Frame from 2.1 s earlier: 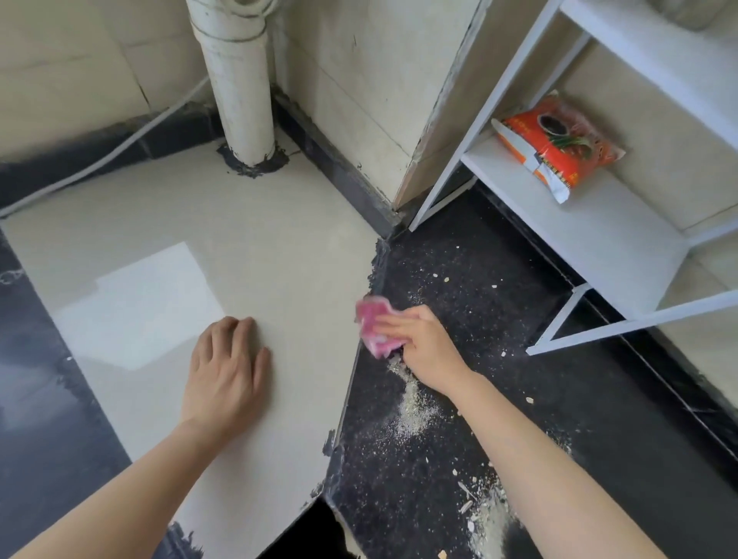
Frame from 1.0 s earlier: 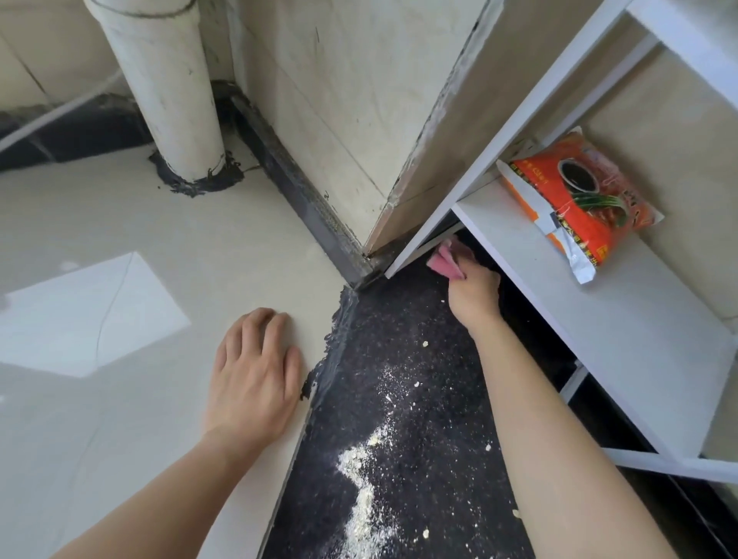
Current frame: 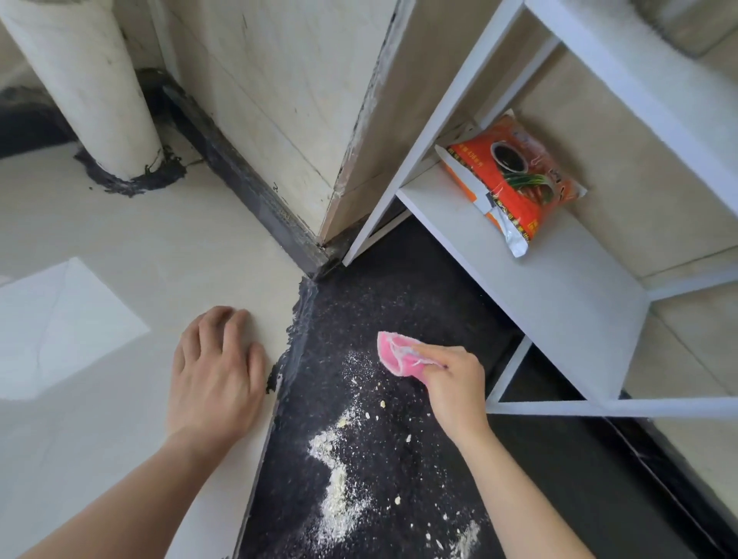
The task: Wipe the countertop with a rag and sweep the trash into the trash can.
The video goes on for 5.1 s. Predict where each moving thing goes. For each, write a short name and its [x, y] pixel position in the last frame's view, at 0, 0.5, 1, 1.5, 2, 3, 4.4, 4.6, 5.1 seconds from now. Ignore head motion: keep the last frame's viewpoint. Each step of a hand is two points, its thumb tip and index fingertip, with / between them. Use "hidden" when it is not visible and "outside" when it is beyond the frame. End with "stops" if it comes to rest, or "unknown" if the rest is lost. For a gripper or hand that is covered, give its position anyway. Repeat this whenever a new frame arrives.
pink rag: [400, 355] [475, 319] [425, 413] [352, 311] [404, 430] [321, 386] outside outside [588, 458]
pile of pale crumbs: [337, 484] [337, 484] [337, 484] [337, 484] [337, 484] [337, 484] [337, 484] [438, 550] outside
left hand: [251, 347]/[239, 322] [251, 347]/[239, 319] [249, 348]/[238, 321] [251, 349]/[239, 323] [249, 447]/[233, 404] [241, 521]/[226, 451] outside/[202, 508] outside/[221, 518] [354, 494]/[332, 452]
right hand: [413, 358]/[395, 339] [481, 342]/[481, 321] [445, 420]/[424, 436] [383, 335]/[344, 298] [413, 436]/[390, 414] [348, 405]/[304, 372] outside outside [579, 436]/[580, 446]

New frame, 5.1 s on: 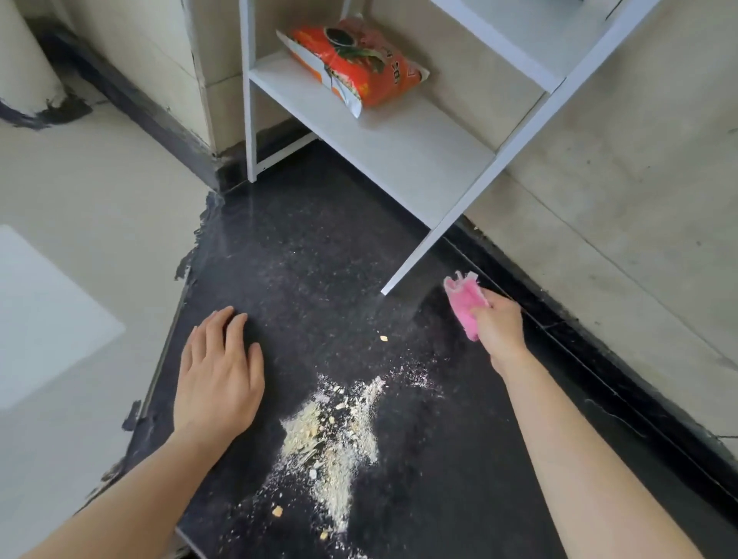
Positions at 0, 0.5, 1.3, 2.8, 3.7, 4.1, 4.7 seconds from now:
pink rag: [465, 303] [414, 281] [399, 353] [329, 226] [335, 294] [305, 392] [356, 406]
pile of pale crumbs: [332, 444] [332, 444] [332, 444] [332, 444] [332, 444] [321, 462] [326, 465]
left hand: [253, 345]/[239, 323] [256, 344]/[239, 321] [254, 347]/[240, 322] [251, 345]/[237, 322] [251, 343]/[239, 319] [246, 345]/[239, 315] [201, 459]/[186, 399]
right hand: [458, 288]/[456, 293] [433, 295]/[412, 266] [409, 378]/[395, 339] [340, 240]/[334, 208] [363, 312]/[330, 282] [345, 413]/[294, 378] [379, 439]/[348, 397]

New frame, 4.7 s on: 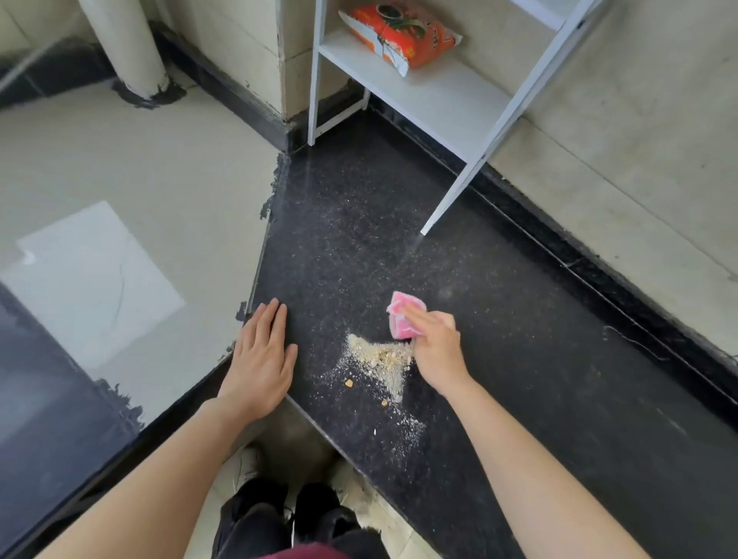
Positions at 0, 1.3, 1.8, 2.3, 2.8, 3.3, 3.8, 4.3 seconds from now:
pink rag: [405, 315] [387, 399] [384, 319] [351, 341] outside hidden hidden hidden
pile of pale crumbs: [382, 362] [367, 364] [362, 371] stops
left hand: [294, 339]/[280, 300] [297, 347]/[286, 301] [297, 347]/[289, 302] [271, 360]/[278, 339] outside unknown
right hand: [423, 341]/[398, 308] [378, 399]/[389, 384] [393, 336]/[385, 307] [349, 348]/[336, 345] outside unknown

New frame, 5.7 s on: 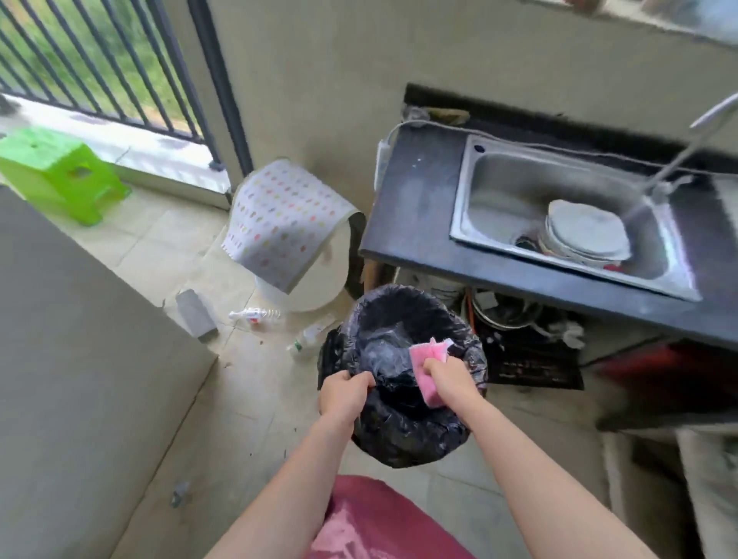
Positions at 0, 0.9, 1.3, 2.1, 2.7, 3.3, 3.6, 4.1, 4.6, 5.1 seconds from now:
pink rag: [429, 369] outside outside outside outside outside outside outside [581, 442] [312, 372]
trash can with black liner: [404, 375] outside outside outside outside outside outside outside [502, 466] [282, 417]
pile of pale crumbs: outside outside outside outside outside outside outside outside [547, 477] [297, 403]
left hand: [372, 381]/[363, 389] outside outside outside outside outside outside outside [501, 537]/[494, 533] [279, 461]/[274, 469]
right hand: [427, 366]/[427, 372] outside outside outside outside outside outside outside [576, 444]/[596, 450] [314, 375]/[315, 369]

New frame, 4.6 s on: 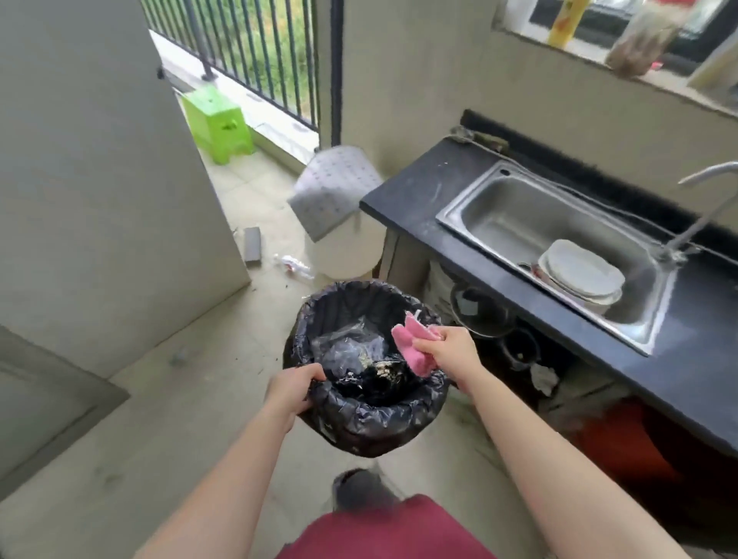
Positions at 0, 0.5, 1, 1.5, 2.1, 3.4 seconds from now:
pink rag: [414, 345] [273, 248] [246, 246] [254, 277] [239, 234] [676, 322]
trash can with black liner: [366, 365] [241, 275] [227, 269] [238, 296] [209, 240] hidden
pile of pale crumbs: [384, 370] [257, 270] [232, 266] [245, 293] [218, 239] hidden
left hand: [323, 380]/[319, 375] [224, 293]/[219, 298] [218, 293]/[213, 293] [230, 321]/[227, 326] [220, 246]/[219, 249] [663, 314]/[667, 312]
right hand: [411, 347]/[421, 353] [273, 249]/[277, 250] [250, 249]/[249, 250] [260, 280]/[259, 278] [248, 237]/[243, 235] [679, 332]/[676, 325]

